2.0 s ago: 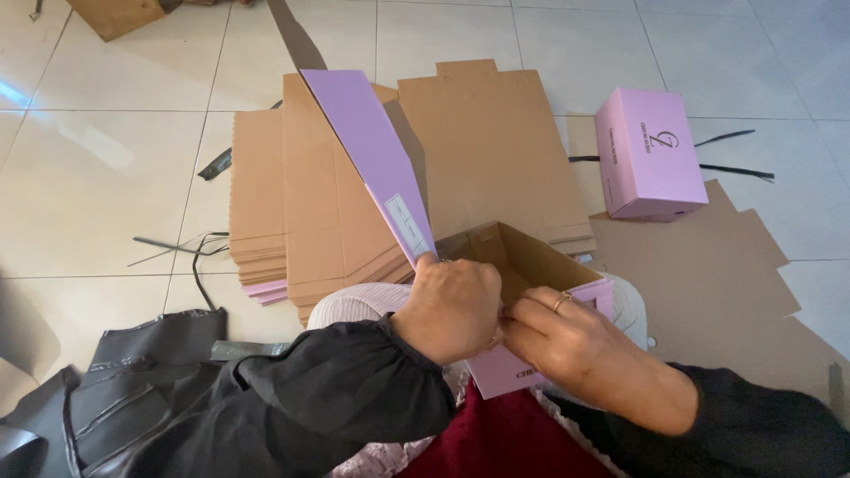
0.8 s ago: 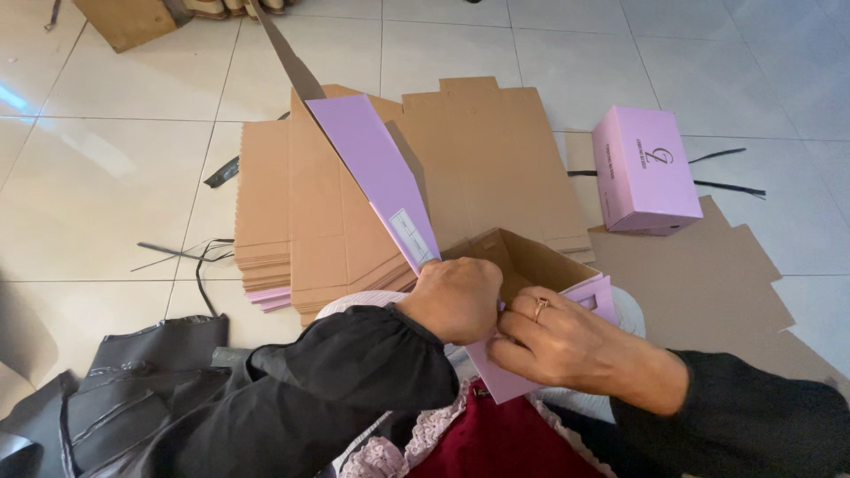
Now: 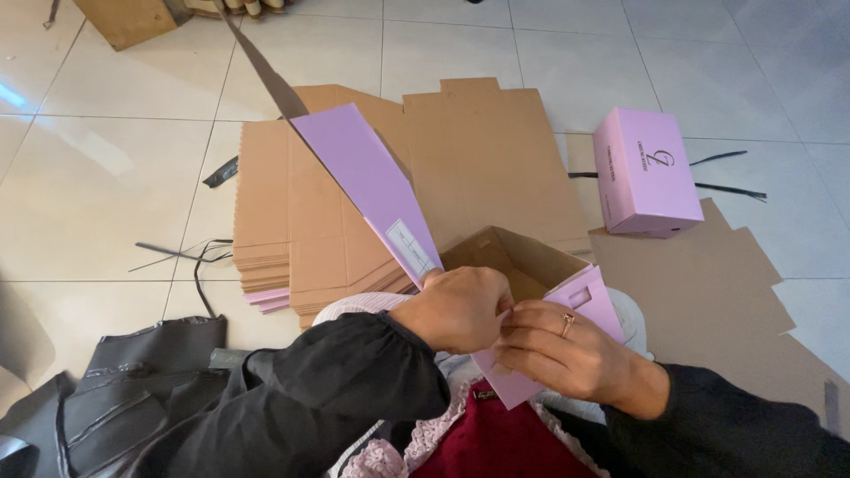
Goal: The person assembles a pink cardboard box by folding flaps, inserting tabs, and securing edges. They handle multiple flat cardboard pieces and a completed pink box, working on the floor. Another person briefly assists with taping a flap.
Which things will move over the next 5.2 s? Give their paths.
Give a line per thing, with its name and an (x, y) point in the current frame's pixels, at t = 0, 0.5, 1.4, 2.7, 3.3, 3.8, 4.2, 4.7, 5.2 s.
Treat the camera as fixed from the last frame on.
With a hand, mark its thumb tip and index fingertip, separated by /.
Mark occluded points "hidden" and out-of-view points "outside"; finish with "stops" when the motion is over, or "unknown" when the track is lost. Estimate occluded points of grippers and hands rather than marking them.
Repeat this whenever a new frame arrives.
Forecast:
left hand: (493, 326)/(499, 315) (494, 336)/(502, 315) (503, 324)/(503, 310) (508, 317)/(498, 311) (513, 310)/(513, 310) (507, 321)/(508, 310) (516, 314)/(520, 312) stops
right hand: (515, 364)/(503, 348) (528, 364)/(512, 348) (535, 362)/(518, 349) (546, 359)/(529, 344) (549, 358)/(532, 345) (543, 358)/(527, 347) (543, 354)/(530, 348) (540, 348)/(526, 349) (535, 348)/(520, 338)

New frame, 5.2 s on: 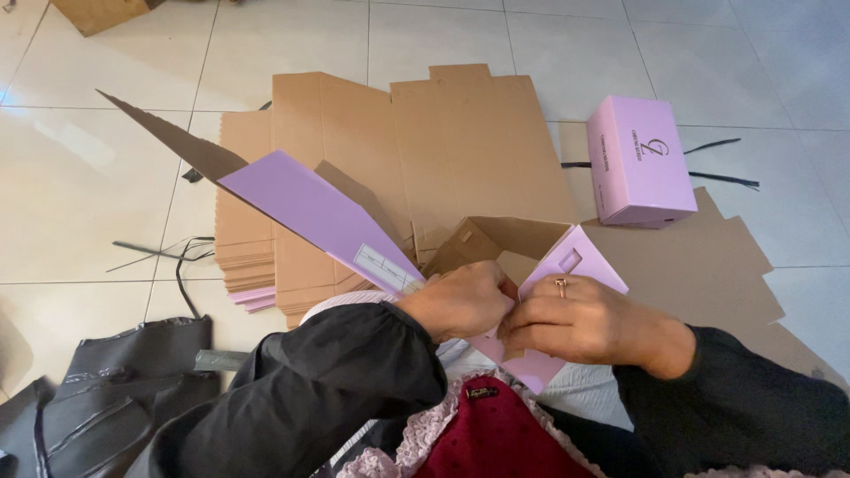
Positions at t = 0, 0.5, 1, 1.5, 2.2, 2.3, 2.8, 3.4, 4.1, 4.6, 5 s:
pink cardboard box with open serrated lid: (452, 256) (450, 253) (450, 252) (449, 248) (449, 247) (449, 247) (454, 254) (438, 215) (517, 90) (425, 127) (407, 161)
left hand: (509, 311)/(508, 304) (501, 309)/(499, 301) (489, 316)/(506, 295) (495, 313)/(511, 290) (496, 308)/(513, 282) (497, 308)/(511, 284) (491, 332)/(502, 315) (499, 273)/(510, 270) (520, 200)/(527, 194) (484, 206)/(490, 202) (481, 217)/(482, 209)
right hand: (527, 349)/(512, 338) (514, 348)/(513, 341) (525, 362)/(510, 344) (525, 358)/(519, 340) (525, 348)/(519, 335) (523, 347)/(518, 333) (529, 345)/(516, 326) (590, 281)/(577, 188) (621, 198)/(658, 84) (514, 194)/(528, 144) (509, 205)/(512, 181)

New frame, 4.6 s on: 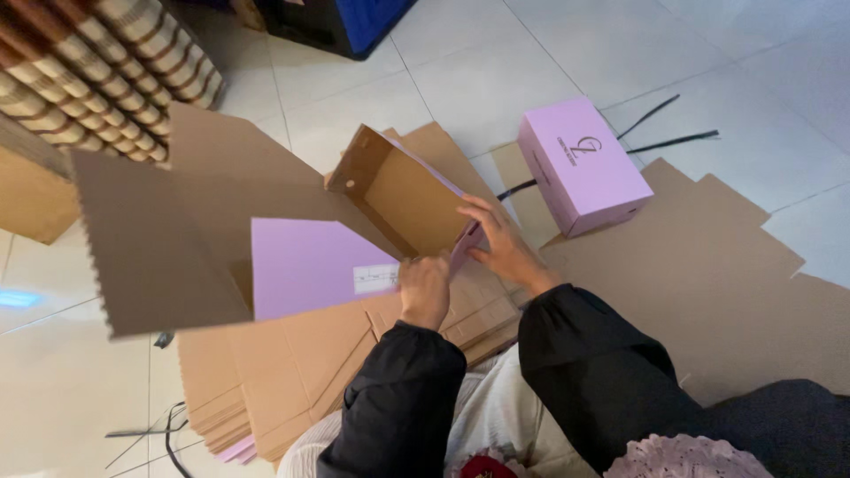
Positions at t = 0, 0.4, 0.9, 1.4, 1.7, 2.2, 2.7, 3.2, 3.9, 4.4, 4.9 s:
pink cardboard box with open serrated lid: (352, 219) (358, 241) (406, 207) (390, 205) (377, 203) (358, 176) (348, 178) (362, 181) (369, 182) (402, 101) (402, 101)
left hand: (442, 267)/(447, 259) (448, 273)/(446, 265) (445, 272)/(445, 281) (421, 280)/(379, 255) (415, 268)/(380, 242) (407, 265)/(406, 249) (397, 269)/(396, 261) (402, 266)/(404, 260) (408, 264)/(410, 250) (416, 270)/(413, 240) (400, 287)/(378, 254)
right hand: (462, 248)/(451, 200) (464, 258)/(455, 236) (459, 269)/(469, 249) (457, 269)/(468, 249) (441, 276)/(439, 262) (429, 262)/(436, 253) (424, 264)/(424, 254) (444, 266)/(430, 239) (470, 274)/(471, 263) (462, 306)/(463, 277) (452, 329)/(449, 295)

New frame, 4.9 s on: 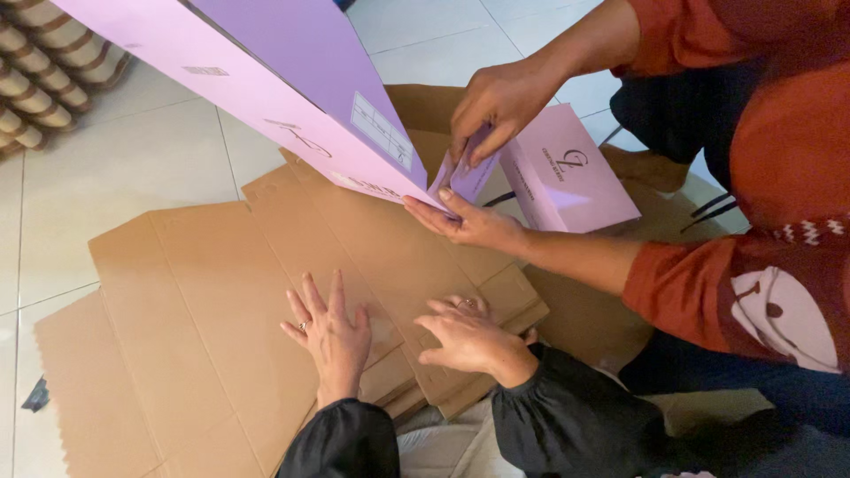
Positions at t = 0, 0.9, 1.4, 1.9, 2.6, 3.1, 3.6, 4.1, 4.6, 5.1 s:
pink cardboard box with open serrated lid: (379, 113) (379, 113) (379, 113) (379, 113) (409, 104) stops
left hand: (363, 312)/(337, 274) (370, 321)/(333, 288) (371, 322)/(334, 289) (369, 319)/(342, 291) (456, 177)/(458, 164) (484, 157)/(460, 157) (478, 162)/(455, 163) (467, 171)/(461, 169) (483, 169)/(465, 166) (464, 158)/(463, 159)
right hand: (426, 362)/(421, 320) (411, 339)/(392, 293) (468, 199)/(429, 198) (466, 208)/(430, 205) (459, 197)/(452, 192) (461, 199)/(464, 194) (459, 205)/(464, 207) (456, 201)/(468, 202) (471, 202)/(469, 197) (469, 204)/(475, 208)

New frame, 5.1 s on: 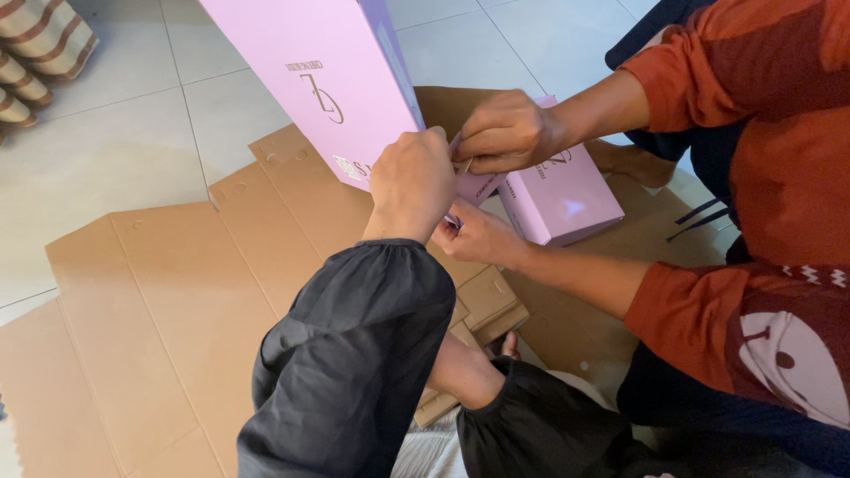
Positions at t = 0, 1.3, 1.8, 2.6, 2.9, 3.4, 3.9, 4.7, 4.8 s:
left hand: (437, 158)/(437, 158) (448, 188)/(431, 179) (442, 177)/(428, 173) (439, 185)/(419, 182) (444, 187)/(422, 179) (435, 191)/(422, 180) (385, 231)/(381, 218) (307, 389)/(259, 355) (318, 384)/(262, 347)
right hand: (445, 205)/(451, 209) (476, 178)/(462, 195) (478, 176)/(467, 185) (479, 188)/(485, 195) (480, 193)/(485, 201) (478, 190)/(469, 192) (478, 185)/(481, 190) (390, 295)/(389, 277) (385, 316)/(385, 298)

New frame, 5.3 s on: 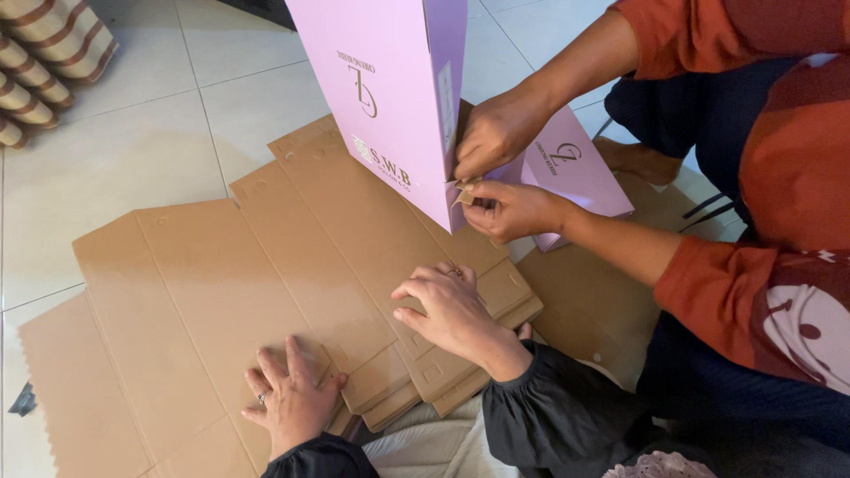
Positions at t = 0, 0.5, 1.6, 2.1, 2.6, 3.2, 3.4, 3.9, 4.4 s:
pink cardboard box with open serrated lid: (418, 109) (418, 109) (418, 109) (409, 211) (332, 221) (313, 244) (327, 252) (348, 263) (354, 253)
left hand: (347, 381)/(288, 338) (347, 380)/(291, 339) (407, 342)/(365, 297) (401, 328)/(368, 293) (285, 316)/(278, 299) (269, 336)/(263, 325) (264, 337)/(257, 327) (283, 336)/(271, 326) (285, 335)/(272, 319)
right hand: (402, 315)/(402, 300) (400, 319)/(400, 302) (513, 292)/(507, 280) (471, 261)/(475, 231) (424, 223)/(437, 198) (415, 192)/(424, 192) (417, 207)/(428, 206) (438, 237)/(456, 231) (450, 235)/(462, 230)

